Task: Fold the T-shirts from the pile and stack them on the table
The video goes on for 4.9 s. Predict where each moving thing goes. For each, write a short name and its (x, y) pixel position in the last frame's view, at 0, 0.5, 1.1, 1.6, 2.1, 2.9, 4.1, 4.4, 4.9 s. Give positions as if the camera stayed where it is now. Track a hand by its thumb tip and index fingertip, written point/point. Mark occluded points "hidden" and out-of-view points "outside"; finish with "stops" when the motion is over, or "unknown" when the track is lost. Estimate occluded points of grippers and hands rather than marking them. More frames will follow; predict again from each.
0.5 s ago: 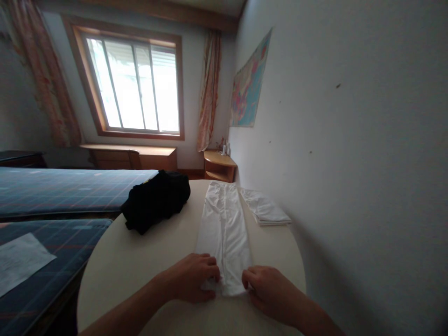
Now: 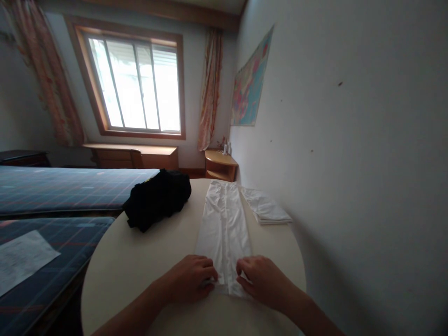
white T-shirt: (224, 235) (224, 231) (225, 231) (225, 230) (227, 243) (226, 250) stops
left hand: (207, 288)/(217, 284) (206, 294)/(211, 286) (193, 286)/(206, 280) (202, 286)/(209, 286) (208, 275)/(219, 266) (208, 299)/(227, 266) (219, 253)/(222, 233) (220, 256)/(224, 235) unknown
right hand: (241, 282)/(240, 280) (224, 283)/(221, 280) (231, 270)/(228, 269) (226, 295)/(218, 271) (229, 297)/(224, 295) (219, 211)/(217, 206) (218, 211)/(217, 207) (215, 203)/(214, 204) (209, 206)/(209, 202)

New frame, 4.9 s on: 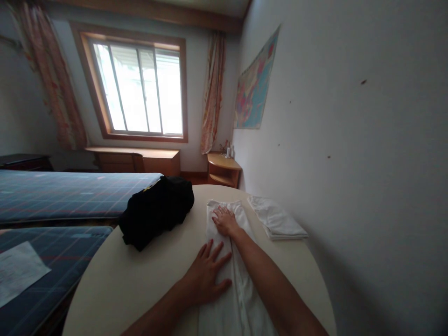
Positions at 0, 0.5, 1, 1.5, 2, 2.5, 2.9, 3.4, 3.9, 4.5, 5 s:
white T-shirt: (235, 266) (234, 280) (227, 259) (226, 261) (224, 242) (227, 245) (227, 245) (228, 244) (227, 247) (224, 240) (224, 240)
right hand: (213, 217)/(213, 212) (224, 248)/(221, 239) (217, 219)/(219, 212) (222, 253)/(224, 238) (228, 254)/(225, 241) (241, 321)/(238, 311) (240, 333)/(235, 318) (237, 305)/(230, 299) (250, 318)/(232, 307) (241, 231)/(231, 221) (231, 293)/(222, 268)

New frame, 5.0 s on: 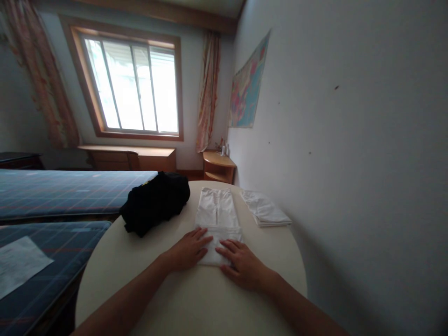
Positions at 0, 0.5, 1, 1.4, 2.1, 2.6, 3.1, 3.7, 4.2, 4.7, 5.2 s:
white T-shirt: (218, 227) (217, 272) (217, 272) (217, 254) (217, 270) (218, 277) (218, 277) (220, 265) (219, 266) (219, 275) (219, 272)
left hand: (204, 251)/(212, 239) (198, 272)/(205, 259) (193, 276)/(198, 269) (203, 219)/(206, 216) (209, 263)/(214, 243) (201, 257)/(203, 249) (197, 256)/(202, 252) (207, 209)/(209, 206) (203, 217)/(207, 208) (209, 231)/(209, 222) (200, 226)/(199, 214)
right hand: (223, 269)/(216, 250) (234, 279)/(229, 273) (237, 281)/(235, 277) (237, 221)/(234, 219) (226, 300)/(216, 264) (235, 259)/(234, 254) (237, 258)/(236, 256) (241, 211)/(238, 207) (236, 221)/(232, 215) (219, 237)/(221, 224) (237, 226)/(238, 222)

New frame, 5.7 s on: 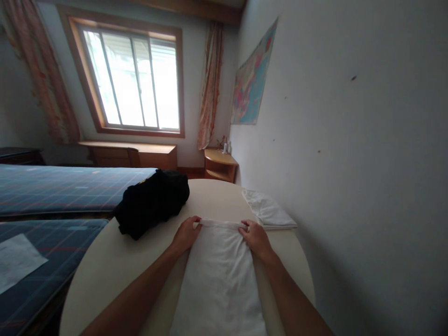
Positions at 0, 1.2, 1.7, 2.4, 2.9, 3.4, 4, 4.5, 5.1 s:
white T-shirt: (220, 277) (219, 244) (218, 253) (219, 255) (219, 255) (204, 250) (208, 249) (213, 248) (206, 250)
left hand: (200, 224)/(202, 222) (193, 223)/(195, 220) (190, 261)/(196, 256) (191, 236)/(194, 226) (192, 234)/(197, 232) (183, 229)/(188, 224) (185, 229)/(190, 225) (189, 228)/(193, 225) (199, 236)/(202, 226)
right hand: (241, 229)/(240, 222) (242, 229)/(246, 226) (252, 265)/(249, 251) (243, 241)/(239, 231) (242, 241)/(237, 230) (229, 242)/(224, 229) (236, 235)/(228, 230) (245, 228)/(236, 226) (210, 265)/(207, 250)

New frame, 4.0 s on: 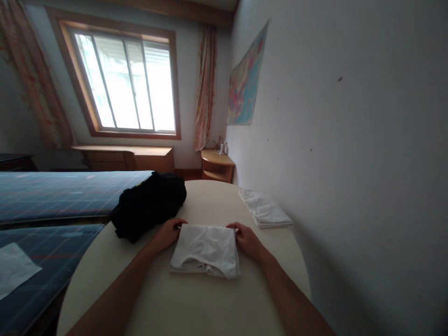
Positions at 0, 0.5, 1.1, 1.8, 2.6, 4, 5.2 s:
white T-shirt: (206, 250) (210, 249) (202, 250) (218, 265) (231, 252) (266, 206) (263, 203)
left hand: (183, 231)/(188, 226) (187, 230)/(191, 227) (197, 237)/(200, 228) (207, 233)/(207, 224) (229, 276)/(235, 252) (218, 251)/(217, 236) (146, 209)/(144, 203)
right hand: (233, 235)/(226, 229) (242, 227)/(234, 226) (208, 265)/(205, 250) (220, 237)/(221, 237) (237, 230)/(241, 228) (260, 194)/(262, 192) (236, 225)/(237, 217)

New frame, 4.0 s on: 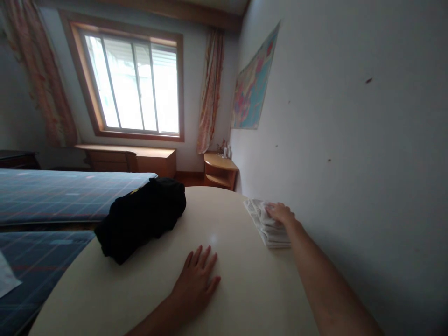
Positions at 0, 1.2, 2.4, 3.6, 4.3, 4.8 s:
black T-shirt with pink lettering: (141, 217) (149, 212) (190, 229) (207, 262) (212, 281) (217, 263)
left hand: (219, 277)/(218, 255) (138, 221)/(137, 213) (193, 255)/(202, 252) (182, 240)/(187, 236) (189, 257)/(186, 233) (172, 231)/(175, 224)
right hand: (267, 206)/(269, 203) (240, 242)/(240, 232) (233, 237)/(233, 226) (232, 253)/(229, 231) (229, 260)/(224, 244) (249, 232)/(248, 222)

